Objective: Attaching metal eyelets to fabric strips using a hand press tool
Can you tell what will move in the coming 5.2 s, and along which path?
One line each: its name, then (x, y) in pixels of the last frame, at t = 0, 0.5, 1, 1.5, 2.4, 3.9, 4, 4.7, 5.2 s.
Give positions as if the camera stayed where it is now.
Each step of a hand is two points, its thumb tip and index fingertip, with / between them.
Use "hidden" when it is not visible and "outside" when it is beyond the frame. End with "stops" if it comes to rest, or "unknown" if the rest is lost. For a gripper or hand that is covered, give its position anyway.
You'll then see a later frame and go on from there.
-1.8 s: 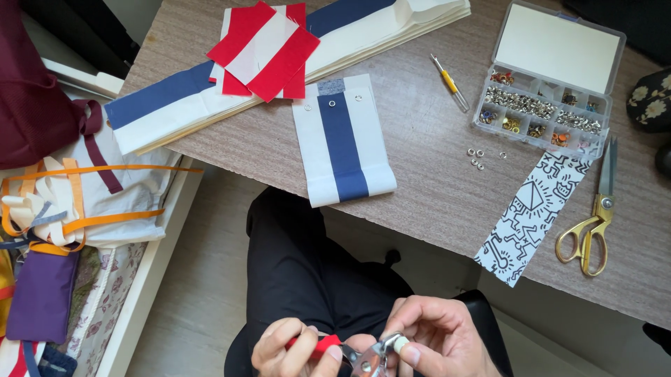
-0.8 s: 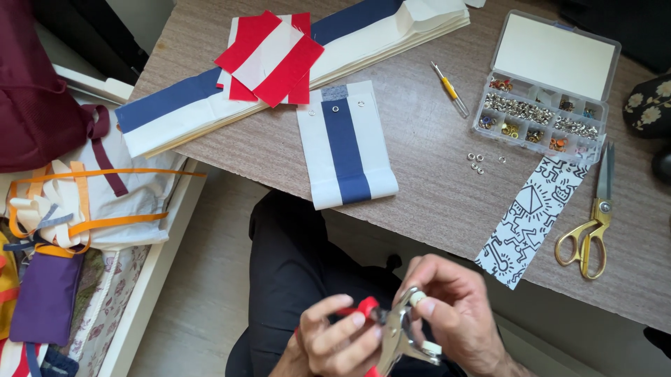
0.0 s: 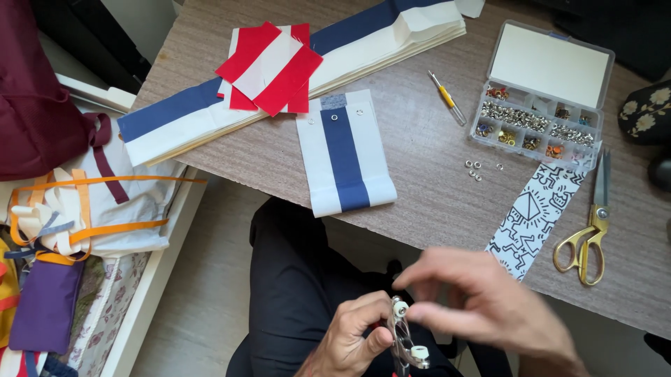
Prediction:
red-handled eyelet press pliers: (403, 340) (393, 319) (389, 312) (389, 305) (390, 308) (385, 304) (388, 305) (370, 294) (394, 285)
small silver eyelet piece: (499, 167) (482, 210) (461, 261) (436, 322) hidden (421, 300) (423, 302) hidden hidden
left hand: (386, 335)/(391, 336) (381, 326)/(378, 320) (394, 330)/(377, 298) (399, 326)/(374, 297) (400, 318)/(376, 302) (394, 312)/(372, 297) (396, 314)/(374, 298) (360, 301)/(359, 298) (372, 280)/(398, 269)
right hand: (406, 315)/(395, 288) (498, 201)/(500, 176) (445, 264)/(450, 251) (432, 323)/(442, 315) (421, 313)/(434, 274) (422, 304)/(419, 284) (423, 301)/(422, 288) (435, 306)/(402, 255) (378, 316)/(371, 260)

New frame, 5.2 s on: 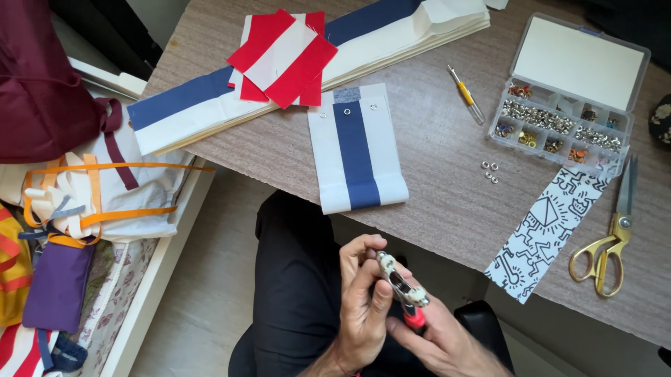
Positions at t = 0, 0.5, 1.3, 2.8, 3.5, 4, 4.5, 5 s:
red-handled eyelet press pliers: (403, 291) (446, 266) (453, 269) (451, 277) (440, 284) (432, 280) (422, 280) (430, 285)
folded white fabric strip with navy stripe: (355, 151) (354, 142) (372, 152) (384, 171) (393, 171) (381, 167) stops
left hand: (381, 287)/(407, 274) (402, 225)/(396, 181) (336, 170)/(341, 169) (397, 226)/(395, 221) (343, 145)/(337, 147) (353, 176)/(346, 175) (362, 229)/(369, 222) (414, 253)/(406, 211)
right hand: (384, 321)/(380, 263) (428, 302)/(417, 245) (442, 303)/(421, 250) (448, 312)/(417, 264) (440, 319)/(410, 269) (423, 311)/(410, 263) (421, 312)/(394, 274) (427, 320)/(405, 275)

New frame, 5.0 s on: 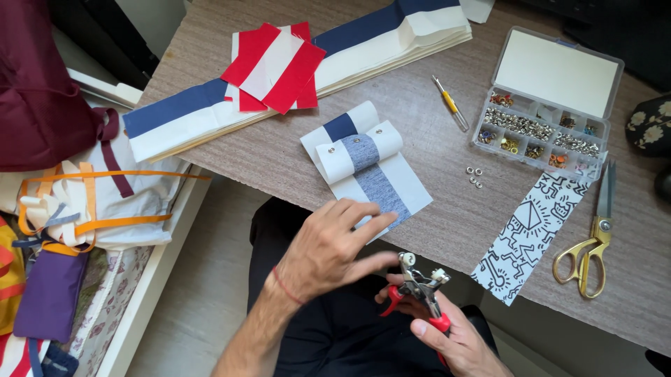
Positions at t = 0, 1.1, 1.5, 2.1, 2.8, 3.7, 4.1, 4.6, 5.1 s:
red-handled eyelet press pliers: (418, 289) (421, 282) (402, 288) (405, 278) stops
folded white fabric strip with navy stripe: (368, 174) (358, 165) (369, 179) (376, 178) (391, 183) (392, 185) (392, 184) (394, 189) (389, 191)
left hand: (401, 257)/(393, 216) (335, 217)/(351, 206) (368, 249)/(364, 226) (376, 254)/(372, 230) (383, 260)/(379, 236) (385, 259)/(382, 238) (384, 258)/(381, 238) (399, 298)/(359, 260) (422, 284)/(401, 267)
right hand: (415, 323)/(395, 279) (415, 317)/(395, 273) (393, 318)/(384, 280) (386, 304)/(388, 266) (388, 297)/(389, 272) (383, 299)/(393, 278) (386, 296)/(394, 280) (384, 297)/(399, 290) (403, 298)/(425, 307)

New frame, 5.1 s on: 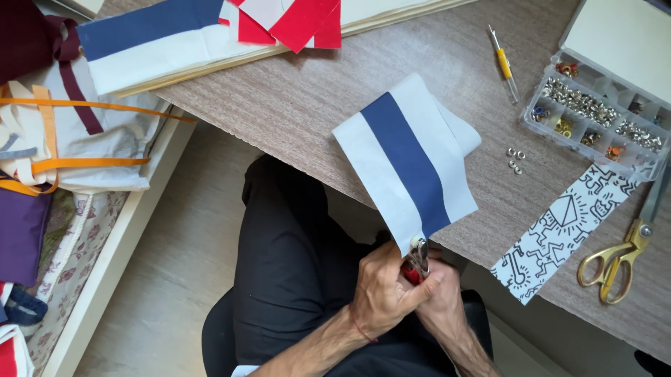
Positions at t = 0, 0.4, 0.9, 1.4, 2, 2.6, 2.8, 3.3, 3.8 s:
red-handled eyelet press pliers: (417, 262) (425, 261) (431, 265) (445, 281) (436, 279) (436, 273) (430, 269) (421, 257) (421, 269)
folded white fabric strip with navy stripe: (408, 162) (408, 165) (402, 174) (391, 203) (384, 203) (382, 201) (376, 199) (373, 191) (378, 194)
left hand: (440, 275)/(416, 250) (448, 267)/(424, 245) (453, 270)/(427, 241) (450, 334)/(470, 284) (457, 304)/(458, 295) (457, 291)/(460, 281) (455, 280)/(456, 270) (440, 272)/(450, 282) (414, 315)/(438, 244)
right hand: (404, 275)/(427, 288) (401, 265)/(414, 280) (399, 266)/(410, 272) (414, 273)/(448, 245) (412, 273)/(441, 268) (405, 268)/(438, 274) (404, 268)/(435, 267) (397, 264)/(415, 272) (383, 276)/(406, 287)

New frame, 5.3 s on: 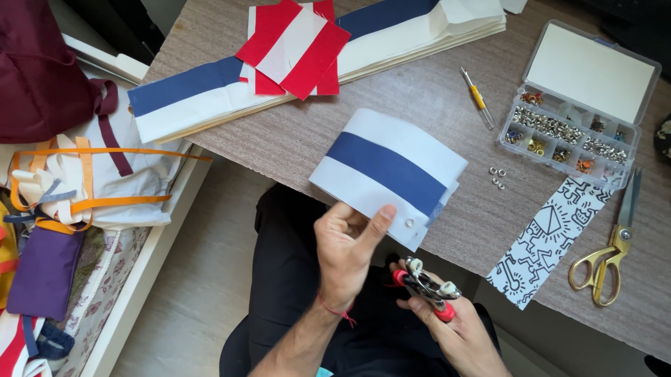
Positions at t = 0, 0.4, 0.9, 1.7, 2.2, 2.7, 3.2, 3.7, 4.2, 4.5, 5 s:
red-handled eyelet press pliers: (426, 286) (475, 286) (573, 257) (528, 258) (510, 264) (495, 262) (495, 257) (495, 259) (510, 255) (520, 258) (525, 264)
folded white fabric strip with navy stripe: (387, 173) (380, 162) (376, 159) (381, 157) (380, 161) (381, 175) (385, 171) (388, 175) (389, 167) (397, 177) (399, 183)
left hand: (392, 210)/(390, 203) (381, 194)/(341, 193) (375, 207)/(375, 187) (385, 210)/(380, 188) (373, 190)/(375, 187) (350, 167)/(350, 172) (364, 204)/(376, 195) (381, 217)/(375, 210) (381, 213)/(379, 205) (391, 239)/(388, 234) (391, 259)/(397, 227)
right hand: (410, 299)/(396, 267) (451, 312)/(432, 259) (578, 298)/(527, 225) (536, 294)/(505, 220) (519, 300)/(488, 232) (503, 295)/(474, 233) (501, 293)/(475, 231) (502, 292)/(469, 241) (516, 287)/(489, 233) (524, 288)/(504, 228) (528, 294)/(498, 239)

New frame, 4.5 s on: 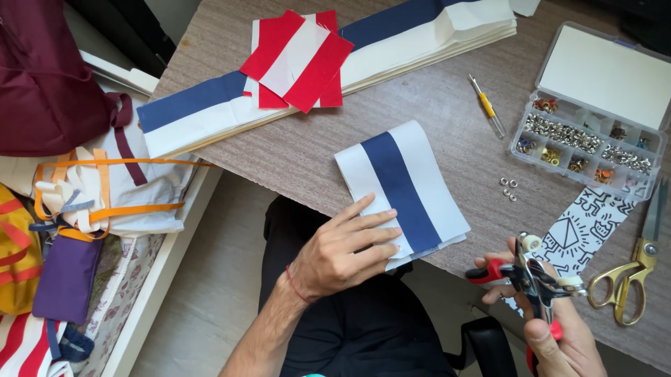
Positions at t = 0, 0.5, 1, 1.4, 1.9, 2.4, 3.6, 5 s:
red-handled eyelet press pliers: (533, 279) (537, 285) (494, 244) (391, 204) (383, 205) stops
folded white fabric strip with navy stripe: (402, 194) (404, 200) (357, 293) outside outside outside outside outside
left hand: (396, 257)/(394, 252) (396, 278)/(402, 245) (341, 325)/(334, 305) outside outside outside outside outside
right hand: (536, 312)/(516, 245) (540, 319)/(509, 257) (477, 273)/(500, 204) (378, 236)/(400, 181) outside outside outside outside

